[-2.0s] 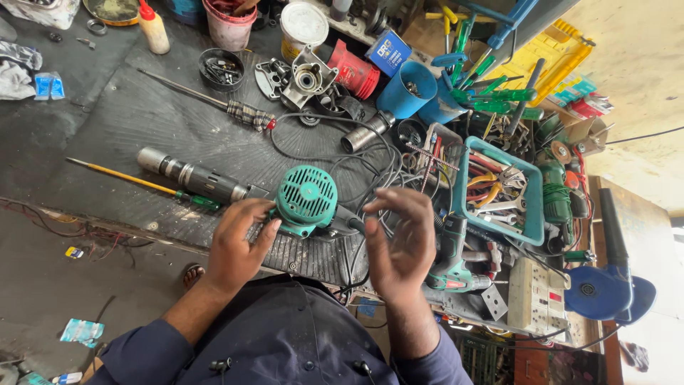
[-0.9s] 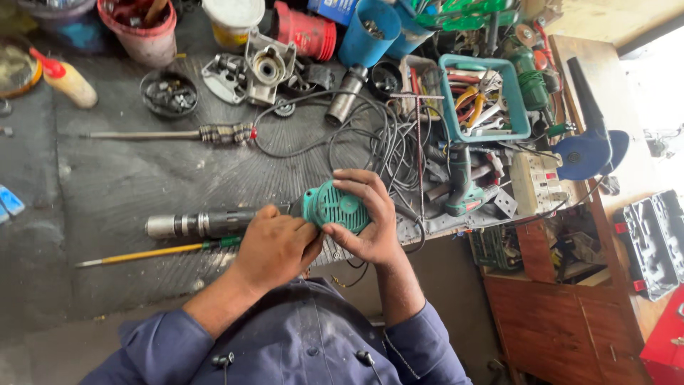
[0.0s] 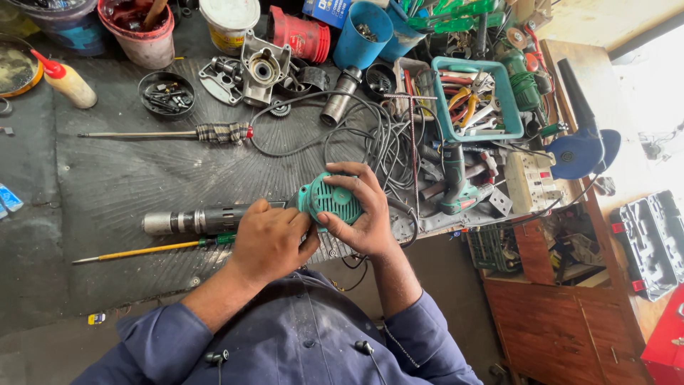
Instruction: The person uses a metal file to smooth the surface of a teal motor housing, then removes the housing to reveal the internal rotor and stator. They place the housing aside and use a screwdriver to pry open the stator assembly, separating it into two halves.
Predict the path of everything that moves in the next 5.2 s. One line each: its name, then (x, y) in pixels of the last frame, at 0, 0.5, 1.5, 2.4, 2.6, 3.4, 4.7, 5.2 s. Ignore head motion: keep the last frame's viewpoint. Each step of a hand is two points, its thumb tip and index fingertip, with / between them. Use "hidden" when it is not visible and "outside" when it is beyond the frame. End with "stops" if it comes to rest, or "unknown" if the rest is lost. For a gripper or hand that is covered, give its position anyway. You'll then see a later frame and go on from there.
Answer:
teal motor housing with black handle: (330, 201) (330, 202) (331, 201) (329, 201) (329, 201) (330, 201) (319, 175) (347, 190)
left hand: (319, 229)/(300, 231) (319, 232)/(302, 230) (321, 230)/(302, 231) (321, 230)/(302, 234) (321, 233)/(299, 231) (319, 228)/(303, 231) (305, 202)/(294, 186) (330, 235)/(326, 221)
right hand: (318, 217)/(329, 178) (319, 216)/(329, 179) (319, 216)/(329, 178) (317, 216)/(328, 178) (319, 216)/(330, 179) (318, 216)/(329, 178) (304, 182)/(309, 137) (330, 211)/(339, 158)

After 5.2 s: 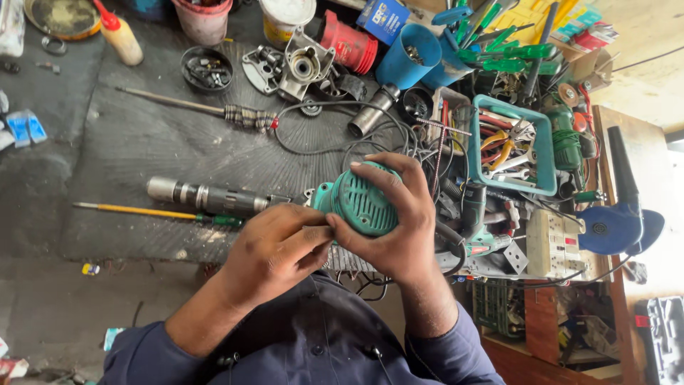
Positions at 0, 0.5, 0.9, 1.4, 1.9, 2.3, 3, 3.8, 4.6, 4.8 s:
teal motor housing with black handle: (358, 201) (470, 191) (482, 195) (447, 221) (385, 333) (351, 358) (395, 339) (394, 331) (385, 321) (371, 324)
left hand: (329, 242)/(328, 226) (406, 225)/(415, 200) (431, 206)/(434, 186) (406, 224)/(408, 204) (357, 305)/(404, 310) (350, 352)/(391, 310) (386, 317)/(404, 282) (358, 361)/(368, 306) (350, 301)/(349, 291) (339, 298)/(343, 285)
right hand: (334, 217)/(356, 164) (436, 197)/(500, 149) (460, 195)/(528, 150) (452, 209)/(512, 172) (410, 258)/(383, 263) (367, 271)/(343, 272) (449, 377)/(409, 324) (457, 360)/(417, 312) (420, 301)/(385, 294) (394, 310)/(356, 294)

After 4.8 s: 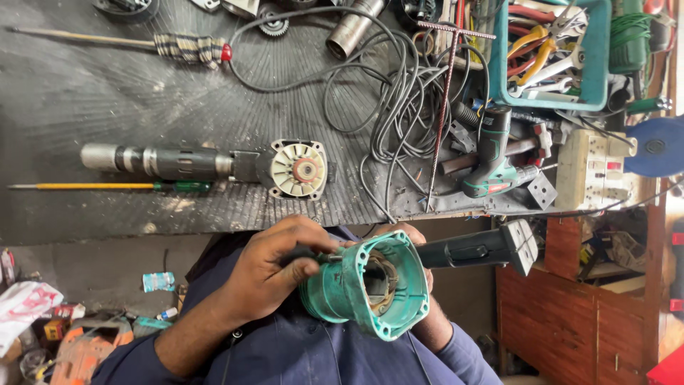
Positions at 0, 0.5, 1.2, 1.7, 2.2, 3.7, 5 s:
teal motor housing with black handle: (369, 284) (320, 281) (307, 303) (314, 295) (322, 294) (317, 317) (318, 310)
small thin metal file: (329, 258) (278, 247) (256, 261) (259, 255) (270, 258) (267, 283) (267, 278)
left hand: (323, 269)/(329, 250) (269, 255)/(282, 240) (246, 268)/(255, 258) (254, 257)/(263, 252) (266, 265)/(270, 259) (258, 287)/(271, 280) (260, 295)/(268, 272)
right hand: (397, 262)/(356, 244) (368, 250)/(355, 237) (337, 276)/(331, 264) (359, 265)/(336, 253) (335, 272)/(341, 255) (357, 283)/(340, 276) (361, 278)/(341, 270)

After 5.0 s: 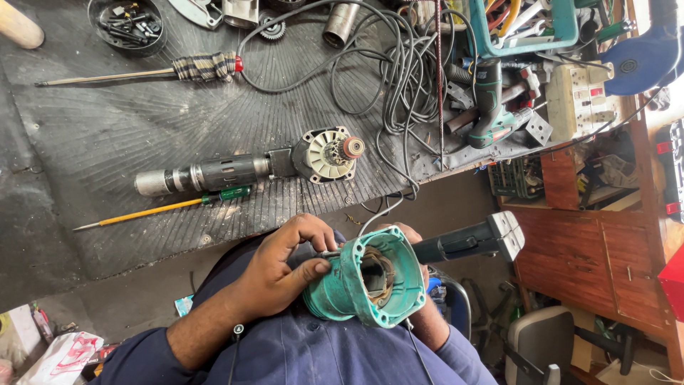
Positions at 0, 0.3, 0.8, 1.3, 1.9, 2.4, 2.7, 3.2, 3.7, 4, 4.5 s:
teal motor housing with black handle: (367, 278) (366, 275) (365, 293) (363, 268) (346, 234) (339, 241) (350, 230) (356, 232) (360, 231) (434, 132) (409, 53)
small thin metal file: (327, 253) (325, 249) (316, 258) (315, 227) (300, 198) (301, 196) (301, 194) (306, 198) (305, 206) (113, 73) hidden
left hand: (327, 267)/(324, 249) (321, 254)/(326, 249) (312, 258)/(320, 261) (308, 211)/(317, 238) (292, 198)/(307, 188) (273, 190)/(300, 180) (293, 196)/(303, 191) (286, 203)/(312, 191) (275, 172)/(294, 204) (146, 35)/(137, 46) (244, 111)/(235, 97)
right hand: (398, 241)/(378, 239) (395, 238)/(377, 234) (384, 272)/(381, 260) (399, 262)/(382, 237) (388, 230)/(374, 203) (387, 234)/(374, 204) (391, 216)/(379, 194) (408, 221)/(377, 195) (405, 195)/(377, 190) (480, 144)/(449, 106) (459, 58)/(415, 73)

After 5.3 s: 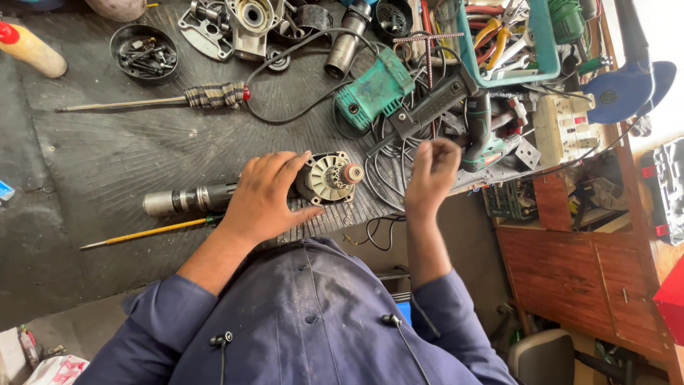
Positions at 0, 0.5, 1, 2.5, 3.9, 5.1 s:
drill gearbox with rotor and metal barrel: (291, 186) (295, 184) (295, 180) (294, 184) (291, 180) (307, 161)
left hand: (326, 211)/(312, 147) (325, 209)/(312, 147) (326, 209)/(313, 147) (332, 209)/(319, 139) (322, 216)/(306, 150) (310, 168)/(284, 116)
right hand: (427, 140)/(432, 140) (350, 189)/(362, 162) (352, 179)/(362, 161) (334, 194)/(347, 146) (335, 219)/(365, 137) (294, 173)/(306, 119)

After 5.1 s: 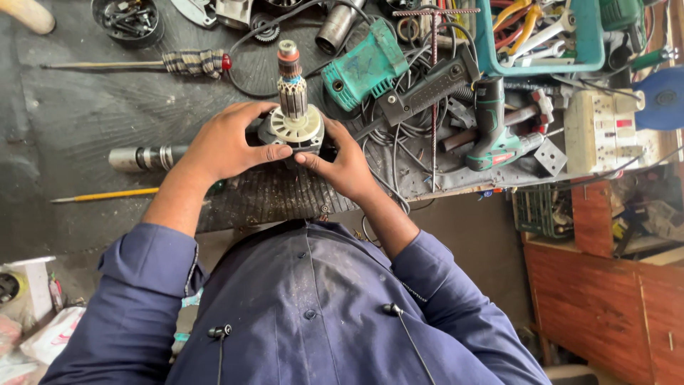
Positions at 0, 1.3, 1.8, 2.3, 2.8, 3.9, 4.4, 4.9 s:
drill gearbox with rotor and metal barrel: (267, 137) (269, 145) (278, 166) (283, 174) (261, 181) (284, 175) (296, 171) (249, 183)
screwdriver with green handle and yellow shaft: (137, 192) (137, 192) (137, 192) (137, 192) (137, 208) (254, 113) (261, 116) (289, 191)
left hand: (302, 152)/(284, 95) (310, 161)/(258, 133) (284, 190)/(269, 151) (288, 197)/(281, 160) (214, 220)/(209, 197) (170, 144)/(237, 185) (208, 182)/(241, 196) (286, 303)/(290, 274)
right hand: (290, 157)/(311, 102) (315, 123)/(324, 134) (334, 130)/(342, 132) (331, 162)/(340, 173) (323, 172)/(341, 187) (294, 204)/(323, 198) stops

